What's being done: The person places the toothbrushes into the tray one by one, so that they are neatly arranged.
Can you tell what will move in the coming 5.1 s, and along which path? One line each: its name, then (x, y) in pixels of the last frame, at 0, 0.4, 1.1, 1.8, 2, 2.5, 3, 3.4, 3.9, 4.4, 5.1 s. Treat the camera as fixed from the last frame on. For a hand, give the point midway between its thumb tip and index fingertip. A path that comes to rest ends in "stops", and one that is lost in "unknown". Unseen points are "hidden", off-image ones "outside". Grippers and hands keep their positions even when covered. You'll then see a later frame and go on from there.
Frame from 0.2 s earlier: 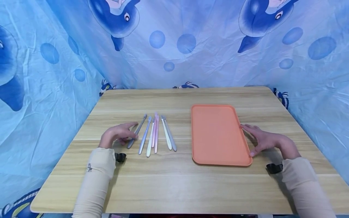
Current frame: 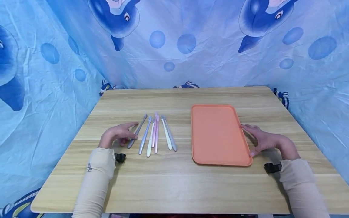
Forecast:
gray toothbrush: (137, 131) (137, 132) (137, 130) (137, 130) (138, 128) (141, 121) (146, 116) (153, 114) (165, 115) (177, 117) (197, 120)
left hand: (133, 131) (133, 130) (133, 130) (134, 128) (135, 127) (137, 119) (143, 114) (149, 113) (162, 114) (175, 115) (196, 118)

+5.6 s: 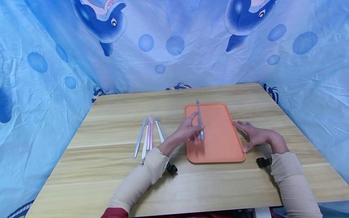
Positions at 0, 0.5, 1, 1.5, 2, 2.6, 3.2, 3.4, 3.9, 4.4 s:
gray toothbrush: (200, 121) (213, 122) (224, 125) (229, 127) (232, 128) (231, 129) stops
left hand: (200, 118) (214, 119) (226, 123) (230, 125) (233, 125) (233, 128) (233, 130) (233, 131) (232, 132) (228, 124)

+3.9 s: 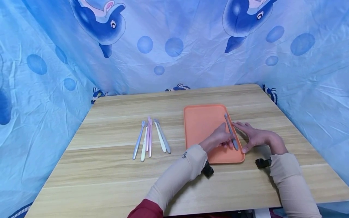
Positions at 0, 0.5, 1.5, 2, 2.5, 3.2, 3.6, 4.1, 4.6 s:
left hand: (231, 133) (227, 125) (210, 121) (194, 117) (174, 114) (148, 115) (138, 120) (132, 126) (133, 132)

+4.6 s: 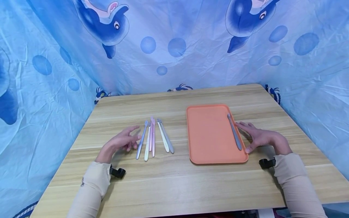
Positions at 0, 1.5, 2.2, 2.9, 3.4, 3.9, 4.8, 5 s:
lavender-blue toothbrush: (142, 140) (139, 139) (139, 139) (139, 134) (143, 129) (151, 124) (172, 122) (176, 121)
left hand: (136, 132) (138, 140) (137, 140) (137, 134) (141, 130) (148, 125) (169, 122) (173, 121)

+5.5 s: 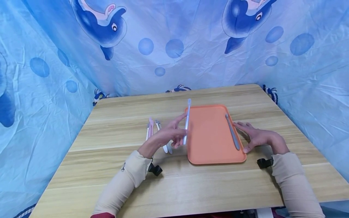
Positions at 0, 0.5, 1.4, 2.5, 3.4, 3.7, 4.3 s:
lavender-blue toothbrush: (187, 122) (202, 125) (221, 128) (227, 131) stops
left hand: (186, 123) (201, 126) (222, 129) (229, 132) (231, 132) (231, 133) (228, 131)

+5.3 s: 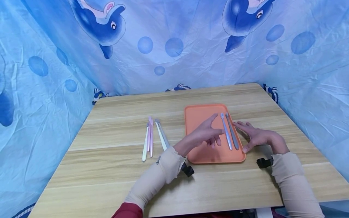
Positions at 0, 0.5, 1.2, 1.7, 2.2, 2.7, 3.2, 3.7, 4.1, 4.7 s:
left hand: (220, 122) (209, 118) (180, 114) (161, 116) (146, 123) (141, 130) (141, 136) (142, 142) stops

